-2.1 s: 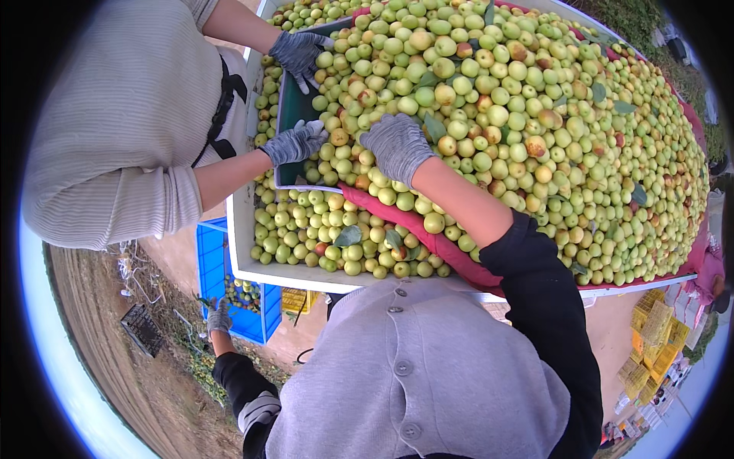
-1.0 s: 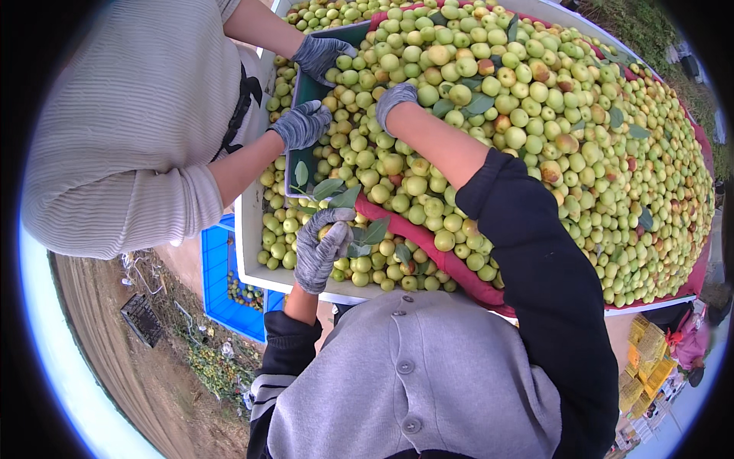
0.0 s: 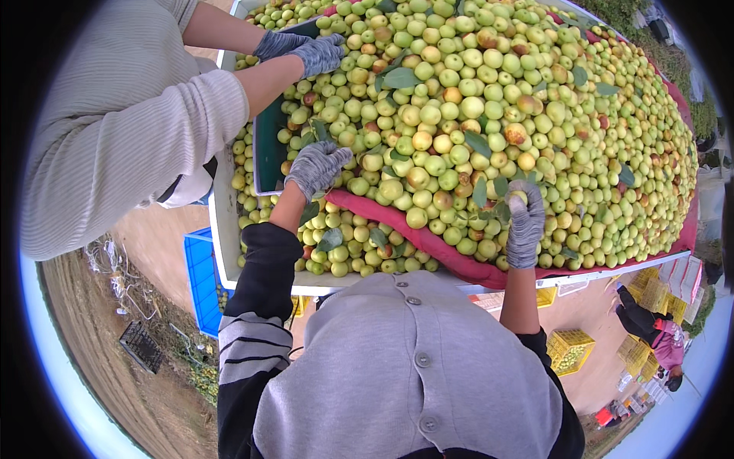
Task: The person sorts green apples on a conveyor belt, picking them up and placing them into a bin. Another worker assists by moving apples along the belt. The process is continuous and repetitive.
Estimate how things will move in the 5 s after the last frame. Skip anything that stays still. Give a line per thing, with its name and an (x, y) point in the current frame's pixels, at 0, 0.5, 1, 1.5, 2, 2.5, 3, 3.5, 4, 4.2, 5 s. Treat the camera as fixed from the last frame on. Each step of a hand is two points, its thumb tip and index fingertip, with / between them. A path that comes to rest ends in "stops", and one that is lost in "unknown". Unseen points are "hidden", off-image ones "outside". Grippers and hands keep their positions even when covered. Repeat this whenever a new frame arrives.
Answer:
leafy apple twig: (321, 135) (377, 196) (374, 196) (390, 201) (375, 185) (296, 262) (231, 308) hidden hidden hidden hidden
leafy sprig with a green apple: (495, 197) (473, 208) (435, 175) (515, 210) (452, 144) (321, 210) (240, 305) hidden hidden hidden hidden
red-yellow apple: hidden hidden hidden (367, 148) (393, 221) (281, 230) hidden hidden hidden hidden hidden
cluster of green leaves: hidden hidden hidden hidden hidden hidden hidden (386, 28) (386, 28) (391, 36) (296, 115)
left hand: (348, 150)/(341, 160) (389, 144)/(378, 128) (407, 150)/(397, 126) (353, 140)/(380, 140) (364, 176)/(402, 161) (268, 242)/(285, 208) (200, 306)/(207, 308) (317, 192)/(308, 164) (389, 32)/(386, 7) (393, 55)/(385, 26) (364, 166)/(372, 147)
right hand: (507, 200)/(511, 188) (490, 233)/(486, 215) (447, 186)/(451, 164) (496, 208)/(498, 200) (389, 210)/(414, 154) (537, 110)/(539, 96) (536, 152)/(542, 135) (570, 190)/(566, 189) (560, 215)/(565, 203) (555, 223)/(560, 210) (420, 46)/(416, 39)

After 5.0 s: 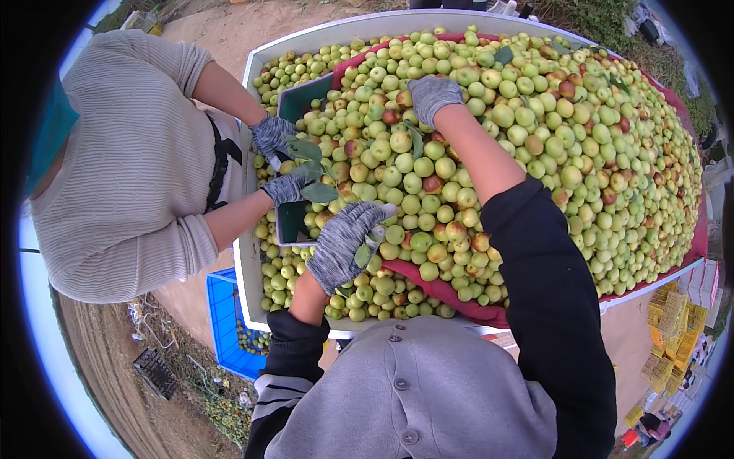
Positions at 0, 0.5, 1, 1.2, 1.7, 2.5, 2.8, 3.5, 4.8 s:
cluster of green leaves: (313, 178) (318, 240) (232, 340) hidden hidden hidden hidden hidden hidden
long leafy twig: (414, 138) (404, 174) (244, 292) (236, 325) hidden hidden hidden hidden hidden
yellow-green apple: hidden (411, 246) (465, 139) hidden hidden hidden hidden hidden hidden
dark red apple: hidden hidden hidden hidden (408, 149) (408, 280) (381, 293) hidden hidden
green apple: hidden hidden hidden hidden hidden (424, 273) (391, 275) hidden hidden
left hand: (375, 224)/(383, 206) (326, 235)/(361, 254) (229, 320)/(246, 321) (239, 343)/(240, 341) (275, 340)/(275, 349) (393, 242)/(437, 252) (374, 267)/(394, 257) (289, 296)/(277, 279) (377, 216)/(361, 193)
right hand: (423, 101)/(419, 94) (412, 250)/(403, 233) (463, 146)/(456, 119) (381, 115)/(371, 106) (409, 164)/(406, 146) (408, 295)/(417, 249) (407, 285)/(419, 234) (450, 276)/(448, 236) (440, 90)/(440, 76)

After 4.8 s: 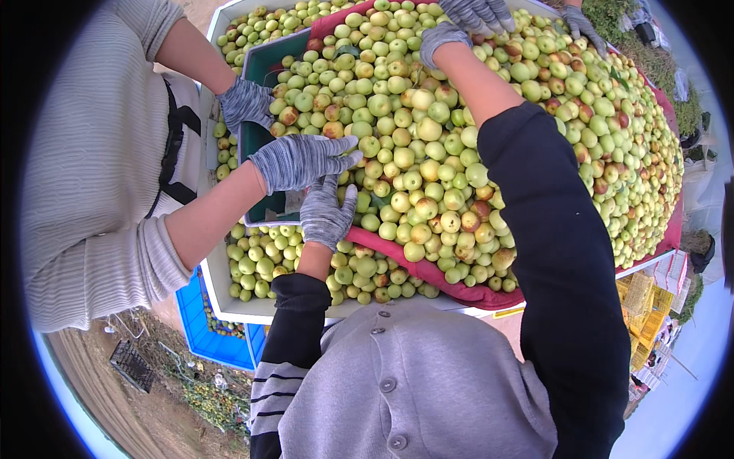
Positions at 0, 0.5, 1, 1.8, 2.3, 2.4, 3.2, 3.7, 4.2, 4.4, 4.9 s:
sprig with broad leaves: (347, 50) (347, 50) (320, 109) (264, 308) hidden hidden hidden hidden hidden hidden hidden
left hand: (354, 189)/(337, 163) (359, 189)/(336, 164) (357, 189)/(335, 167) (364, 175)/(346, 163) (362, 174)/(346, 159) (361, 177)/(345, 161) (349, 176)/(329, 148) (349, 178)/(326, 153) stops
right hand: (431, 54)/(432, 40) (472, 86)/(466, 75) (353, 65)/(331, 57) (208, 293)/(208, 287) (249, 260)/(252, 252) (228, 296)/(222, 277) (375, 176)/(370, 150) (379, 161)/(378, 145) (483, 89)/(474, 79) (472, 99)/(473, 96) (515, 115)/(481, 91)

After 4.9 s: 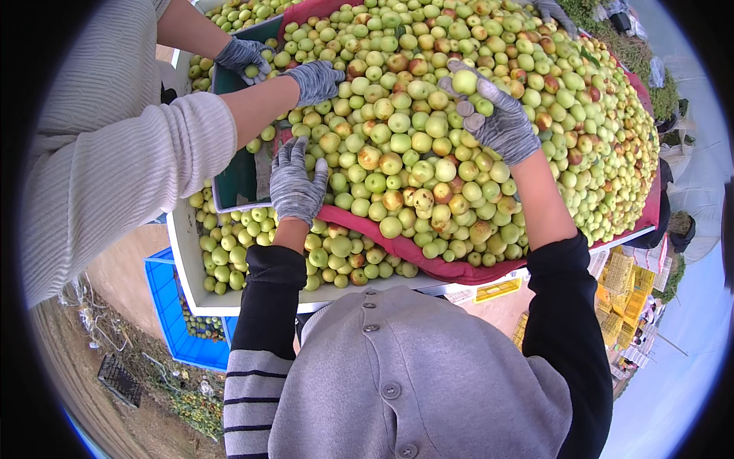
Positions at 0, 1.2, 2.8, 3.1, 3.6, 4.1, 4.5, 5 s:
yellow-green blushed apple: (464, 81) (260, 231) hidden hidden hidden hidden hidden hidden
small green apple: (484, 107) (283, 229) (278, 274) (310, 277) (335, 307) (298, 338) (268, 315) (342, 256)
small yellow apple: hidden hidden hidden (341, 216) (330, 282) (285, 312) (259, 294) (322, 232)
pale yellow apple: hidden hidden hidden (356, 222) (352, 278) (301, 305) (277, 281) (329, 202)
left hand: (321, 162)/(301, 138) (332, 156)/(314, 135) (283, 254)/(302, 247) (304, 250)/(331, 246) (314, 265)/(343, 266) (270, 296)/(290, 293) (255, 274)/(282, 256) (302, 199)/(351, 177)
right hand: (484, 83)/(451, 65) (267, 258)/(247, 223) (410, 187)/(411, 167) (335, 229)/(339, 206) (424, 221)/(430, 196) (453, 131)/(464, 115) (455, 142)/(468, 129) (426, 157)/(428, 126)

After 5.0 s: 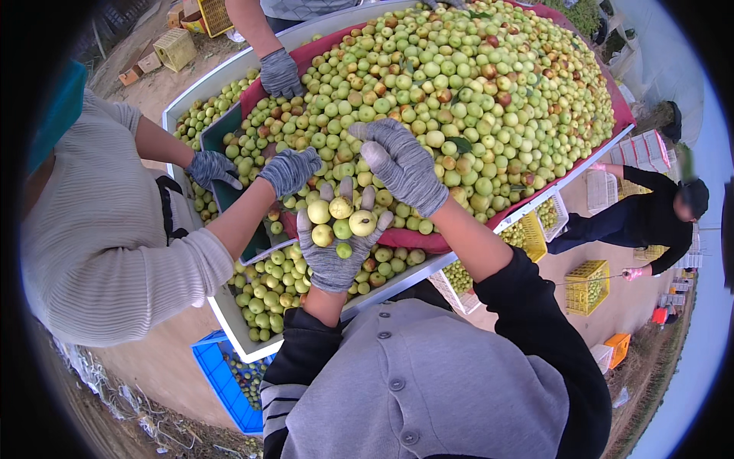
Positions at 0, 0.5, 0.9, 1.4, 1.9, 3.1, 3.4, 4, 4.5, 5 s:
small green apple: (344, 249) (335, 289) (354, 263) (260, 350) hidden hidden hidden hidden hidden hidden
small yellow apple: (322, 235) (312, 283) (335, 249) (240, 346) hidden hidden hidden hidden hidden hidden
pale yellow apple: (319, 211) (302, 264) (334, 226) (228, 331) hidden hidden hidden hidden hidden hidden
yellow apple with dark blemish: (362, 223) (348, 271) (373, 252) (264, 338) hidden hidden hidden hidden hidden hidden
small yellow-green apple: hidden hidden hidden hidden hidden (401, 75) (407, 116) (420, 234) (414, 212) (414, 224)
left hand: (299, 217)/(328, 187) (287, 270)/(307, 232) (386, 244)/(373, 209) (221, 338)/(224, 306) (226, 425)/(226, 416) (287, 328)/(268, 316) (281, 322)/(267, 308) (337, 382)/(327, 376) (449, 432)/(450, 429) (419, 414)/(415, 409)
right hand: (368, 147)/(363, 129) (416, 53)/(420, 44) (382, 196)/(370, 180) (362, 218)/(346, 189) (350, 202)/(344, 169) (402, 86)/(398, 74) (374, 94)/(366, 80) (419, 243)/(409, 225) (411, 219)/(405, 203) (413, 232)/(407, 216)

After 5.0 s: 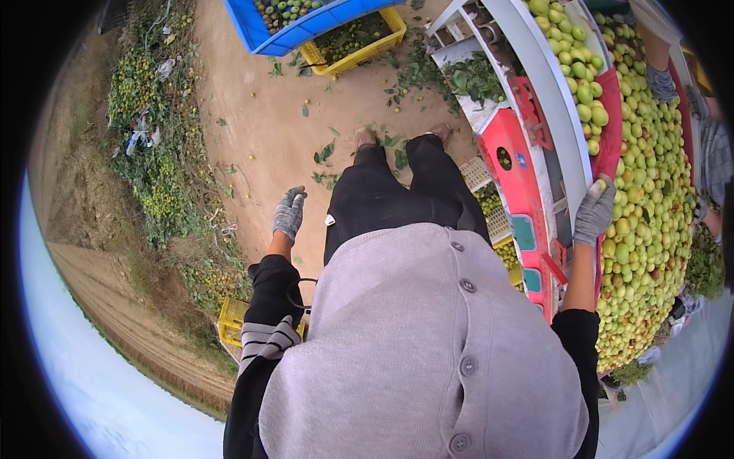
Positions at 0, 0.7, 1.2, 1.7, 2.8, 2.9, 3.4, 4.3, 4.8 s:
small yellow-green apple: (600, 185) (595, 191) (592, 185) (591, 186) (589, 182) (598, 186) (630, 210) hidden hidden
dark green leaf: hidden (645, 140) (645, 140) (645, 140) (645, 140) (645, 140) (645, 140) (651, 207) hidden
left hand: (301, 195)/(304, 188) (379, 155)/(392, 145) (406, 177)/(401, 174) (384, 161)/(379, 156) (512, 104)/(523, 94) (550, 108)/(557, 98) (618, 149)/(628, 147) (619, 134)/(625, 130) (635, 156)/(636, 171)
right hand: (597, 183)/(602, 177) (593, 187)/(596, 182) (590, 184)/(595, 176) (589, 183)/(596, 178) (584, 183)/(591, 171) (593, 190)/(601, 178) (629, 207)/(633, 200) (646, 203)/(640, 197) (621, 189)/(630, 173)

